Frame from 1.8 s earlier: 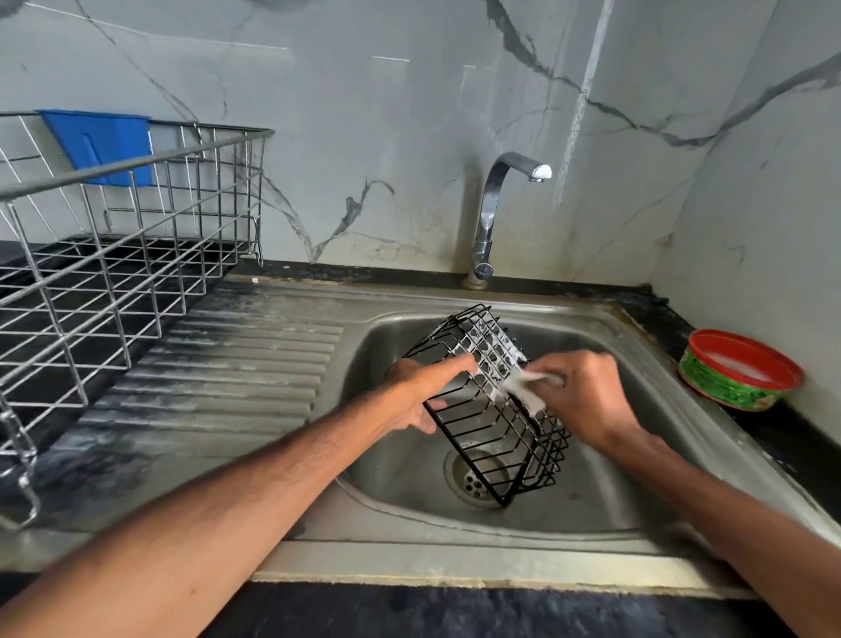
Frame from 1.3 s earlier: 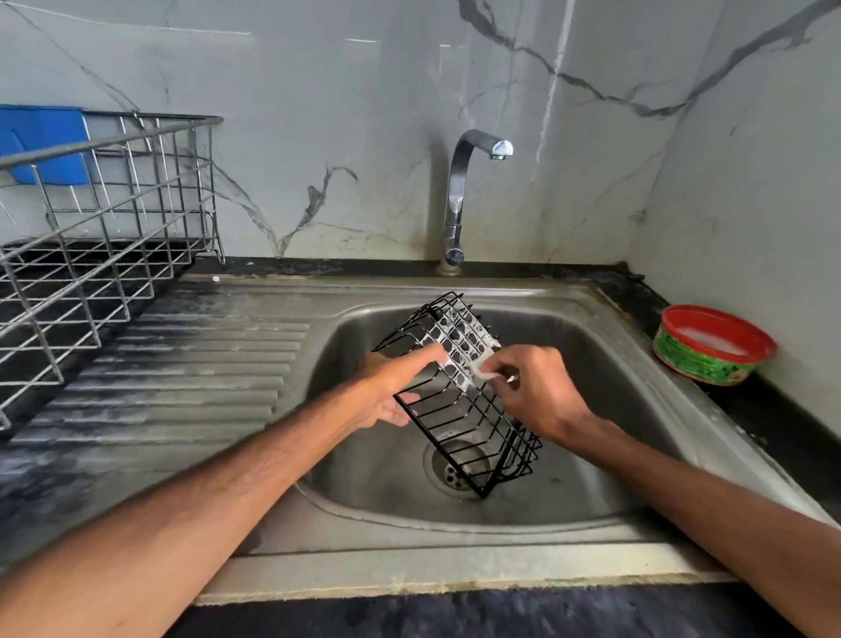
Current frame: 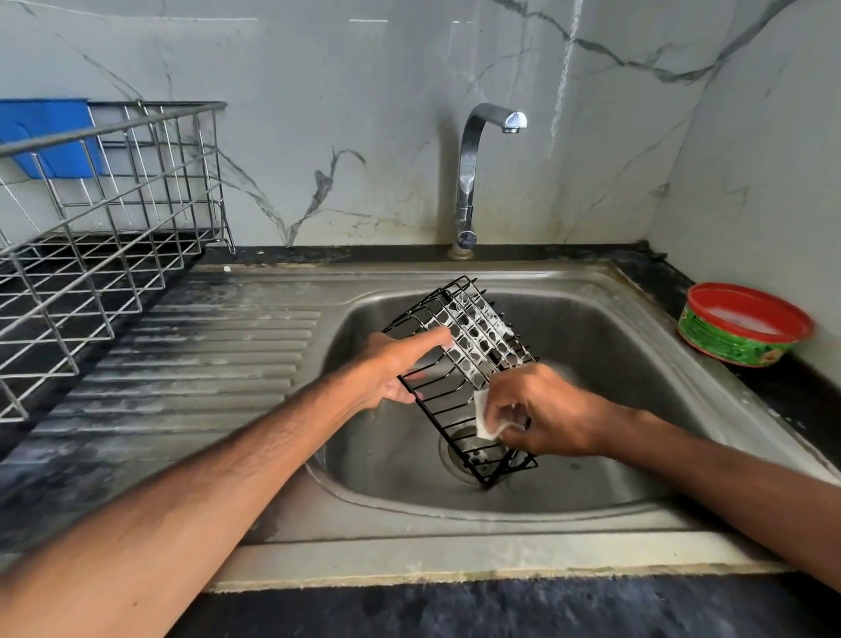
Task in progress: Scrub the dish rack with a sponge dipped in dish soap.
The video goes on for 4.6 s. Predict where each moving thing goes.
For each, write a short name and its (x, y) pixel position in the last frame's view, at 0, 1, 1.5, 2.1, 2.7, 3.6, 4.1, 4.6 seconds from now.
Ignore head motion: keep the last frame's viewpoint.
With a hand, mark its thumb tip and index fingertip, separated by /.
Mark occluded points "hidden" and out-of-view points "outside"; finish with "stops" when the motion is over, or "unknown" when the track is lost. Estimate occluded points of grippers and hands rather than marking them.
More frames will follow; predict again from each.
small white sponge: (486, 414) (488, 365) (549, 393) (533, 366) (546, 401) (493, 412) (513, 428) (528, 372)
right hand: (512, 432)/(498, 434) (484, 380)/(488, 371) (570, 408)/(564, 402) (552, 375)/(542, 375) (566, 410)/(556, 405) (507, 426)/(502, 418) (527, 442)/(521, 437) (543, 387)/(539, 383)

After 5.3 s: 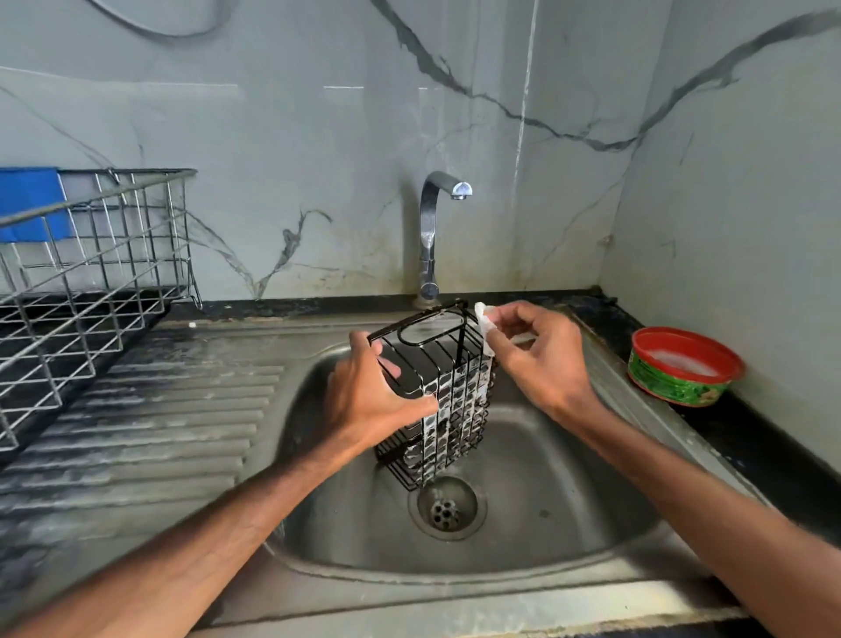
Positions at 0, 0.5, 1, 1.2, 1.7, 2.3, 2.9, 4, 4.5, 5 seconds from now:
black wire basket: (436, 392) (434, 393) (437, 393) (434, 394) (440, 398) (442, 397) (433, 395) (462, 384) (459, 403) (459, 408)
small white sponge: (485, 324) (410, 354) (489, 337) (468, 335) (443, 341) (441, 321) (434, 353) (502, 334) (460, 341) (482, 346)
left hand: (435, 399)/(381, 355) (435, 404)/(390, 356) (443, 410)/(390, 351) (444, 410)/(392, 351) (447, 420)/(407, 353) (448, 422)/(413, 338) (427, 417)/(395, 329) (433, 410)/(388, 360) (452, 421)/(408, 318) (436, 439)/(407, 353)
right hand: (493, 329)/(490, 321) (425, 387)/(403, 383) (502, 348)/(493, 342) (478, 349)/(471, 342) (456, 350)/(447, 343) (464, 345)/(441, 335) (443, 383)/(422, 372) (502, 333)/(499, 335) (464, 344)/(461, 343) (497, 336)/(494, 337)

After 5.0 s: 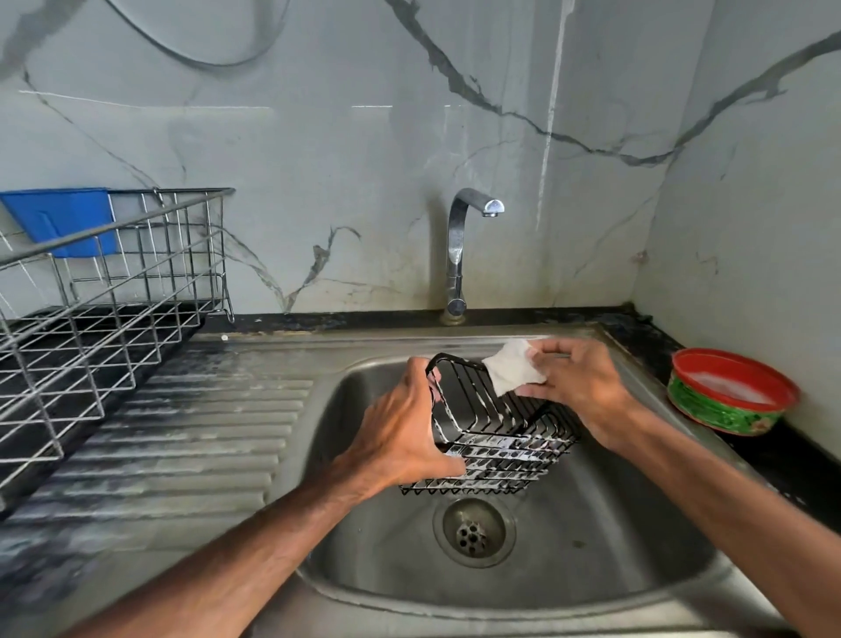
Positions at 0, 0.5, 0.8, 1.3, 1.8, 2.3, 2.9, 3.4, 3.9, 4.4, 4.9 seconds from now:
black wire basket: (489, 429) (483, 426) (471, 428) (474, 423) (472, 422) (462, 422) (468, 421) (463, 423) stops
small white sponge: (513, 366) (499, 359) (450, 367) (477, 374) (507, 384) (468, 384) (428, 388) (441, 391) (483, 379) (517, 393) (513, 393)
left hand: (465, 461)/(436, 371) (469, 462)/(437, 370) (463, 462)/(427, 371) (456, 460)/(425, 360) (444, 463)/(430, 348) (444, 456)/(413, 344) (452, 460)/(418, 347) (444, 460)/(413, 350) (438, 458)/(414, 350) stops
right hand: (528, 356)/(525, 356) (511, 361)/(490, 346) (486, 383)/(448, 349) (522, 397)/(476, 362) (529, 395)/(499, 375) (487, 399)/(455, 384) (465, 433)/(412, 392) (487, 436)/(427, 397) (509, 405)/(475, 379) (543, 409)/(522, 394) (550, 412)/(522, 400)

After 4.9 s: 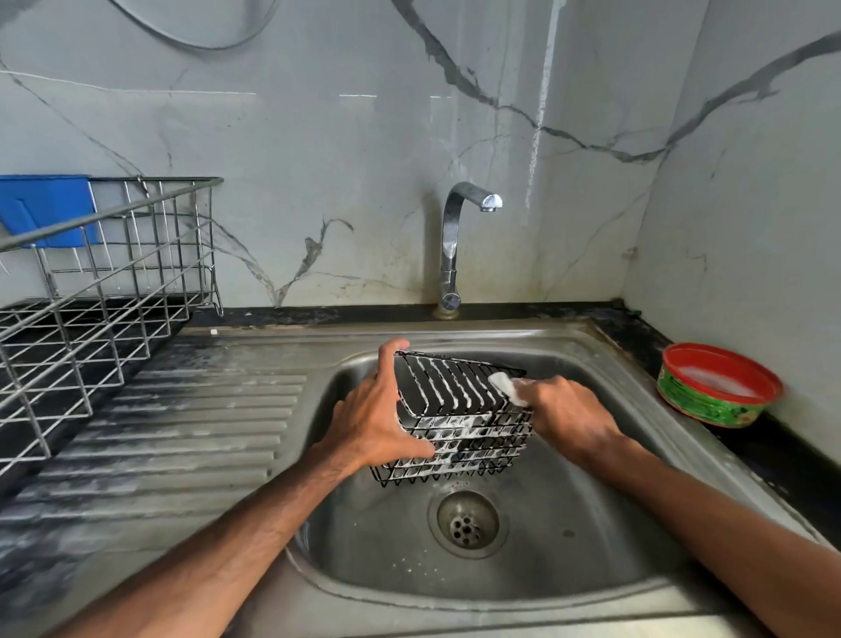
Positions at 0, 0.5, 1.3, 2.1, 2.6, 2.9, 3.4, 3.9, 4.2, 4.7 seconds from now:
black wire basket: (455, 417) (463, 418) (460, 418) (463, 420) (464, 419) (463, 421) (462, 421) (462, 431) (462, 438) (462, 440)
small white sponge: (507, 387) (525, 363) (505, 367) (513, 372) (520, 367) (523, 368) (533, 375) (511, 374) stops
left hand: (429, 454)/(408, 346) (433, 454)/(411, 348) (433, 455)/(412, 350) (434, 456)/(415, 352) (434, 457)/(415, 351) (431, 457)/(414, 351) (420, 460)/(409, 353) (421, 472)/(405, 370) (421, 481)/(404, 381) (421, 482)/(400, 381)
right hand: (544, 406)/(516, 394) (531, 378)/(527, 359) (510, 379)/(492, 368) (514, 389)/(508, 370) (524, 368)/(516, 366) (525, 384)/(518, 364) (529, 373)/(528, 359) (522, 379)/(511, 367) (525, 382)/(508, 369) (510, 388)/(500, 375)

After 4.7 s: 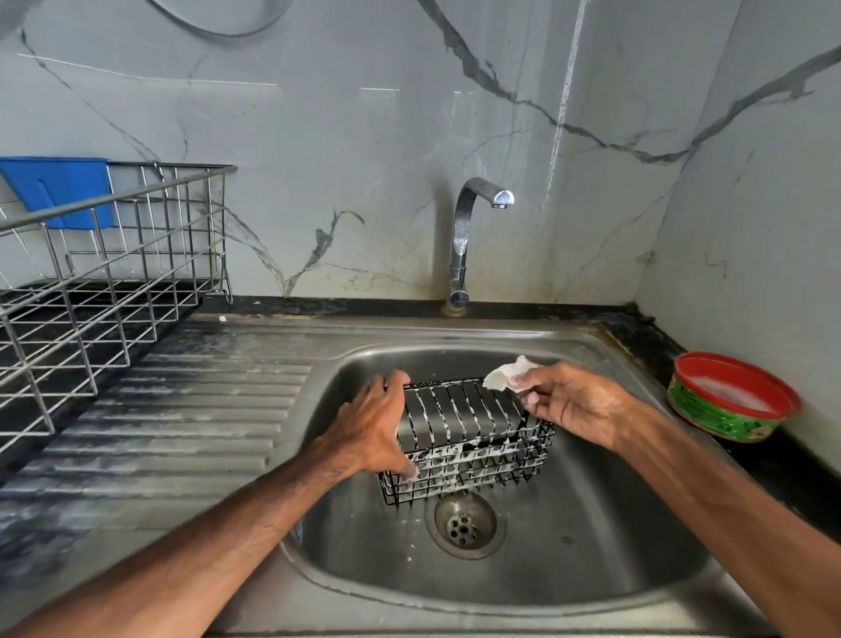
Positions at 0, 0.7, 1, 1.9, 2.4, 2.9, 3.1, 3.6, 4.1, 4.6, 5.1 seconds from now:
black wire basket: (463, 439) (463, 438) (458, 438) (454, 436) (442, 430) stops
small white sponge: (509, 375) (526, 371) (494, 381) (478, 402) (487, 408) (557, 364) (528, 403) (503, 362) (490, 372) (530, 407) (533, 410)
left hand: (419, 479)/(403, 376) (427, 468)/(408, 375) (433, 458)/(419, 367) (422, 457)/(417, 367) (406, 451)/(402, 361) stops
right hand: (513, 389)/(504, 376) (526, 370)/(528, 367) (524, 380)/(498, 367) (523, 418)/(471, 388) (503, 435)/(472, 410) (580, 377)/(553, 365) (548, 419)/(545, 428) (526, 370)/(505, 356) (516, 390)/(494, 383) (547, 424)/(533, 411) (545, 419)/(539, 410)

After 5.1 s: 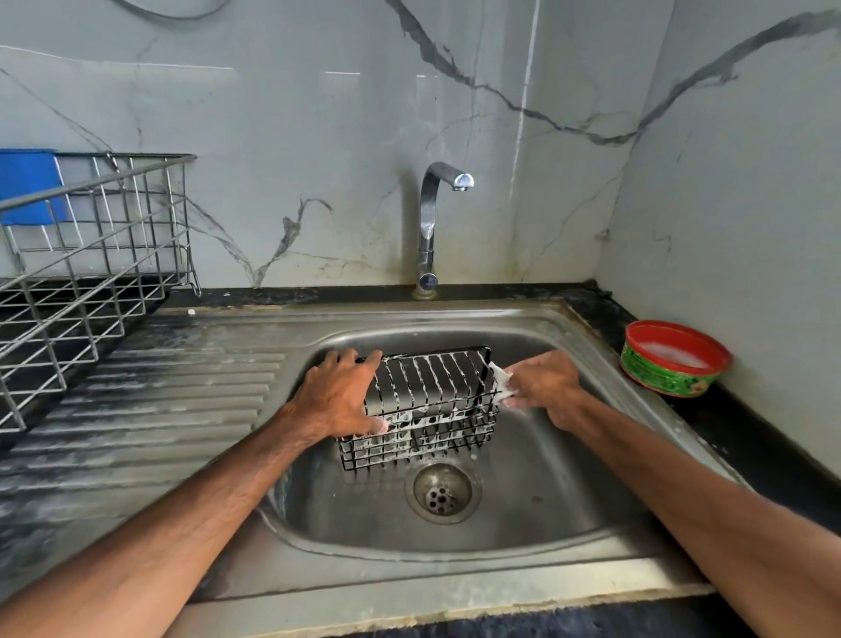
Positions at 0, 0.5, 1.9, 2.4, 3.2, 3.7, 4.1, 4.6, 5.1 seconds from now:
black wire basket: (419, 408) (430, 380) (439, 387) (434, 385) (426, 383) (421, 380) (420, 381) (426, 384) (433, 382)
small white sponge: (501, 383) (473, 330) (426, 322) (414, 318) (397, 342) (477, 332) (421, 343) (417, 333) (466, 319)
left hand: (386, 428)/(376, 345) (418, 422)/(387, 343) (439, 411)/(402, 326) (436, 404)/(397, 321) (434, 400)/(392, 331) (407, 396)/(370, 329) (413, 397)/(373, 332) (421, 402)/(382, 330) (424, 405)/(387, 334)
right hand: (512, 390)/(507, 382) (481, 337)/(475, 319) (475, 349)/(424, 313) (454, 353)/(398, 310) (431, 375)/(384, 347) (516, 352)/(469, 328) (447, 365)/(407, 342) (452, 365)/(400, 341) (502, 324)/(471, 302)

